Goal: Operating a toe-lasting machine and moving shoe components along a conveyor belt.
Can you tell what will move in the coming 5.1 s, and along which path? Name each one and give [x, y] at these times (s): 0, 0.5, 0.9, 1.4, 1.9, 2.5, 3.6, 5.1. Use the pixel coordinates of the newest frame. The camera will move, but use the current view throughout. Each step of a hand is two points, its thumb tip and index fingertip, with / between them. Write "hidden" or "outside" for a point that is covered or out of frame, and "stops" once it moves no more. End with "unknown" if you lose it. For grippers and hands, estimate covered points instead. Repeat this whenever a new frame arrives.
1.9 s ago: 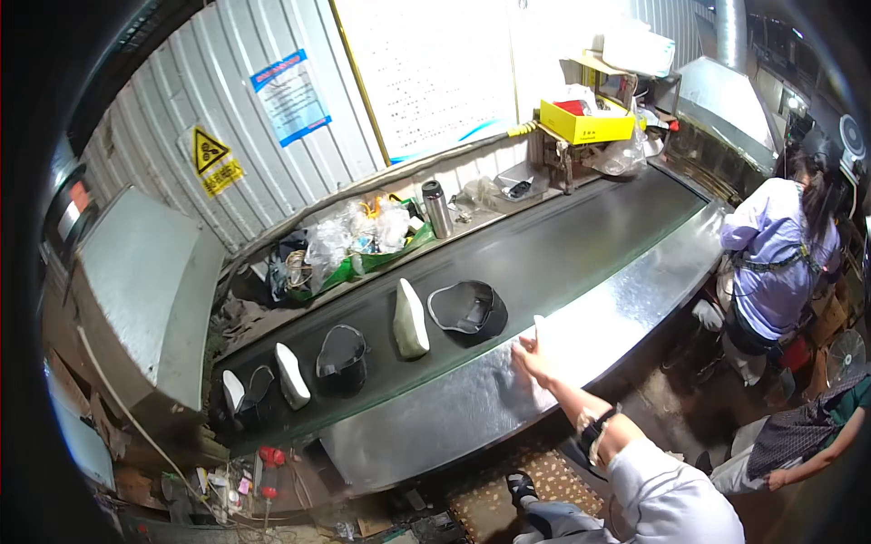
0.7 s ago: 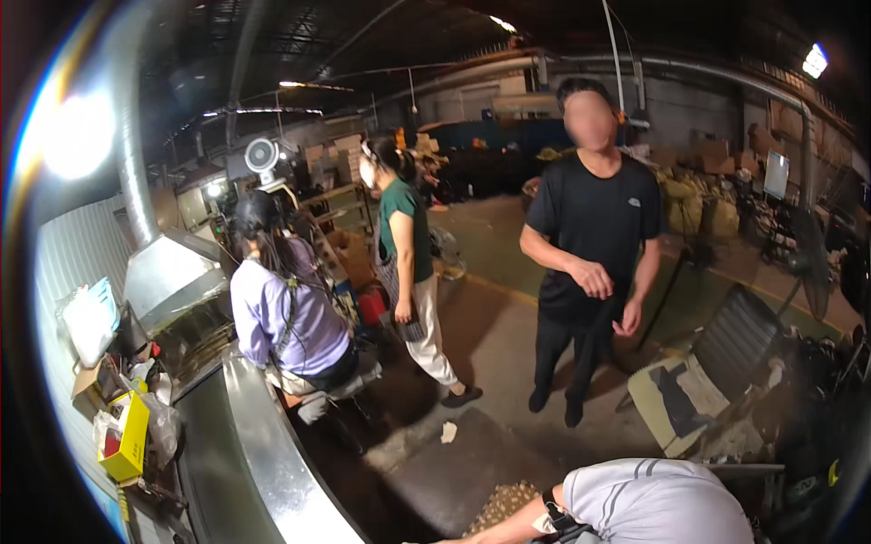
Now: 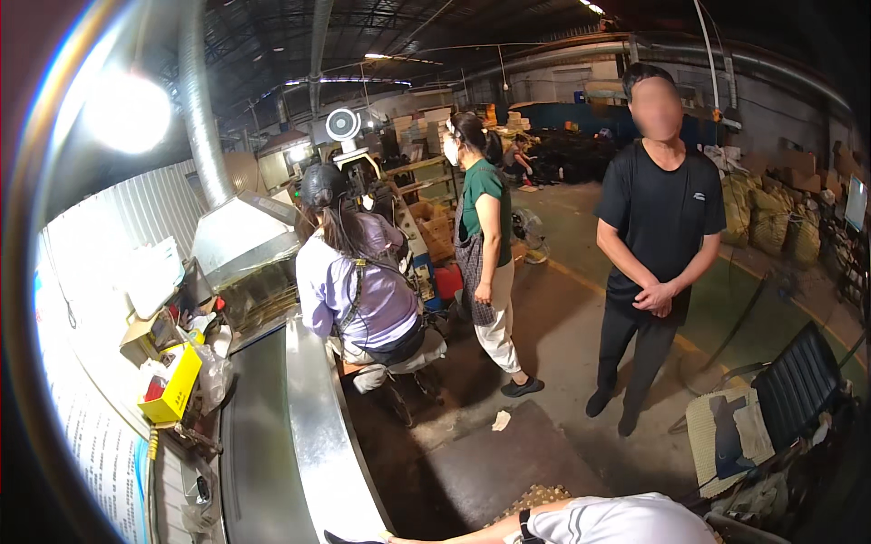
black leather shoe upper: [351, 539] outside outside outside outside outside hidden hidden
right hand: outside/[377, 542] outside outside outside outside outside unknown

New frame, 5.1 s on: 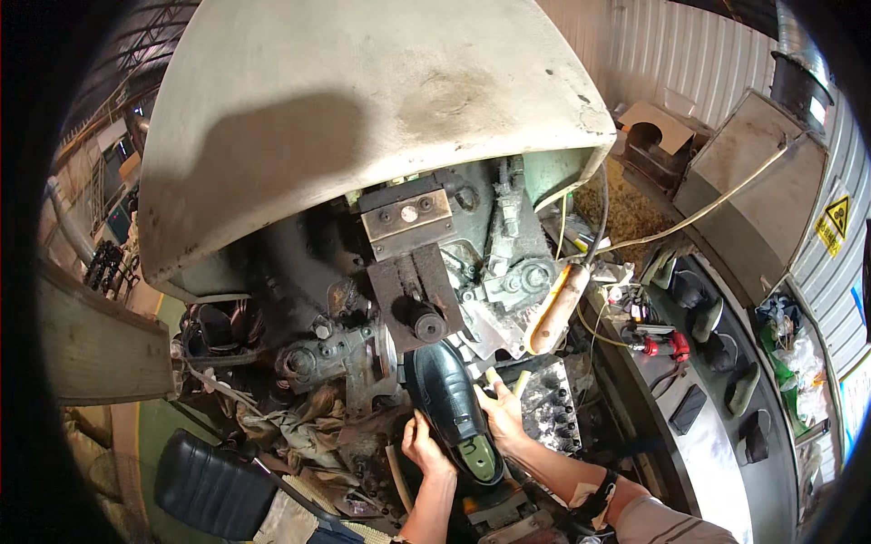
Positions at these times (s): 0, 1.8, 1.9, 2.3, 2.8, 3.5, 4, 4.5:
black leather shoe upper: [755, 435] [755, 435] [755, 435] [755, 435] [755, 435] [755, 435] [755, 435] [768, 461]
left hand: [415, 413]/[428, 411] [414, 408]/[429, 409] [412, 408]/[428, 408] [453, 510]/[443, 492] [440, 535]/[430, 521] [585, 473]/[596, 465] [634, 497]/[627, 493] [688, 462]/[693, 462]
right hand: [477, 389]/[484, 369] [477, 388]/[485, 371] [478, 387]/[485, 370] [479, 381]/[478, 375] [505, 458]/[511, 413] [697, 493]/[695, 469] [752, 533]/[748, 532] [762, 478]/[764, 488]

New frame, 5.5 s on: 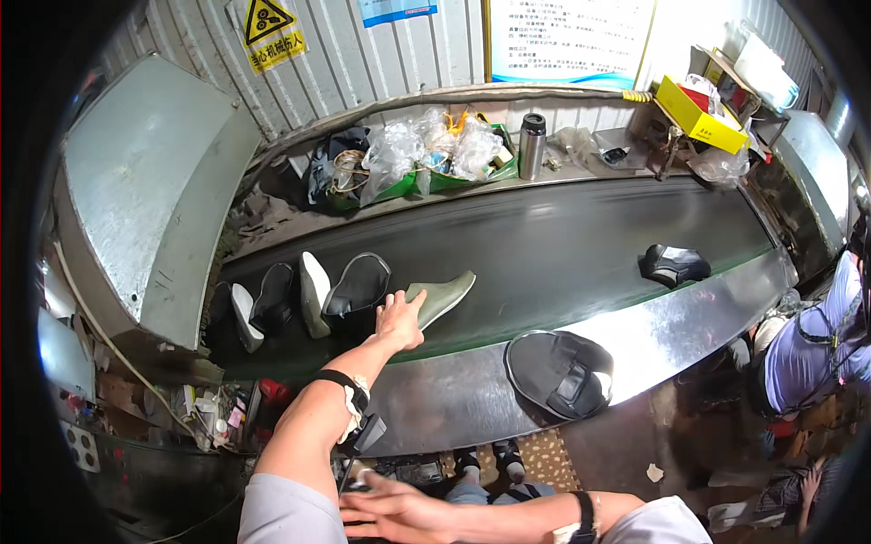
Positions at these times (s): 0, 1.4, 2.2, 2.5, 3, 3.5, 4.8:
black leather shoe upper: [561, 374] [491, 412] [493, 415] [469, 444] outside outside outside
green shoe last: [438, 296] [449, 369] [530, 451] [519, 478] outside outside outside
left hand: [411, 337]/[419, 293] [451, 362]/[469, 378] [475, 376]/[453, 379] [442, 402]/[426, 402] outside outside outside
right hand: [364, 499]/[359, 471] [521, 483]/[511, 460] [525, 471]/[534, 430] [508, 439]/[512, 416] outside/[331, 528] outside outside

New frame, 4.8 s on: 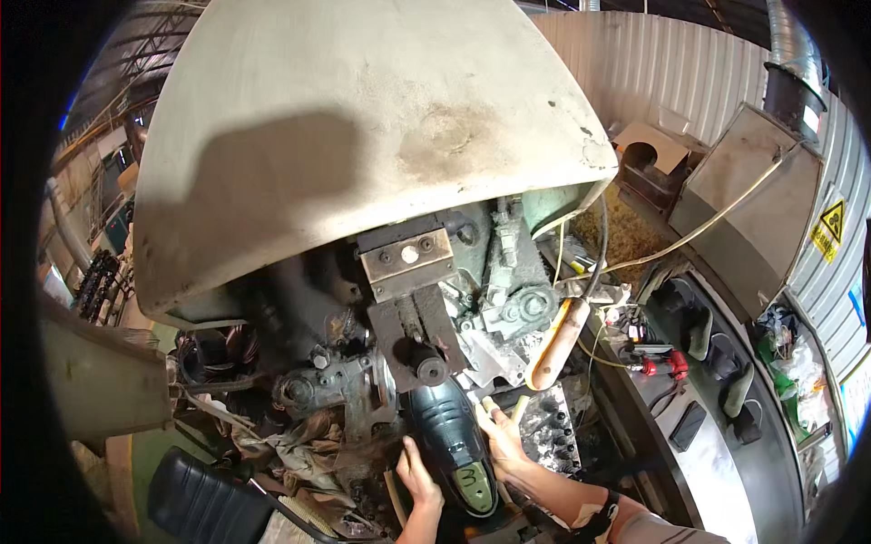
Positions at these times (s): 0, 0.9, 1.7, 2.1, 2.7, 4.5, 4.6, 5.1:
black leather shoe upper: hidden hidden [674, 508] [747, 532] hidden hidden hidden hidden
green shoe last: hidden hidden [687, 529] [738, 541] hidden hidden hidden hidden
black leather shoe upper: [747, 422] [747, 422] [747, 422] [747, 422] [771, 445] hidden hidden [739, 503]
green shoe last: [738, 392] [738, 392] [738, 392] [738, 392] [738, 392] hidden hidden [695, 530]
left hand: [406, 444]/[420, 447] [467, 522]/[453, 505] [586, 448]/[590, 443] [651, 495]/[653, 479] [669, 452]/[669, 441] [706, 518]/[705, 518] [734, 483]/[728, 487] [728, 475]/[723, 473]
right hand: [475, 411]/[477, 398] [557, 419]/[567, 394] [648, 540]/[671, 498] [756, 535]/[752, 531] [759, 444]/[753, 459] outside outside/[731, 542] [686, 542]/[700, 530]

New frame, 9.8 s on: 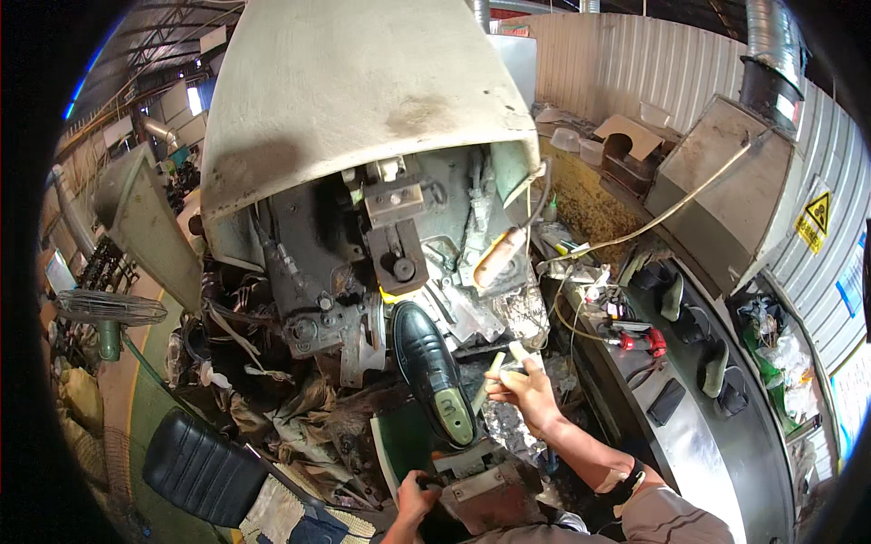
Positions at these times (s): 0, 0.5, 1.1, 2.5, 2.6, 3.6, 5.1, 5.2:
black leather shoe upper: hidden [511, 484] [749, 513] outside stops
green shoe last: hidden hidden [737, 524] [758, 534] stops
black leather shoe upper: [732, 390] [732, 390] [732, 390] [728, 502] [729, 500] [702, 478] hidden hidden
green shoe last: [714, 369] [714, 369] [714, 369] [723, 399] [724, 403] [687, 509] hidden hidden
left hand: [441, 491]/[429, 477] [409, 449]/[407, 421] [600, 468]/[599, 463] [702, 415]/[718, 395] [702, 418]/[719, 401] [712, 450]/[705, 452] [734, 482]/[732, 475] [733, 487]/[731, 480]
right hand: [506, 375]/[518, 354] [553, 468]/[510, 457] [755, 521]/[752, 524] outside/[694, 540] outside/[695, 539] [655, 525]/[667, 509] [698, 520]/[722, 514] [697, 524]/[718, 515]

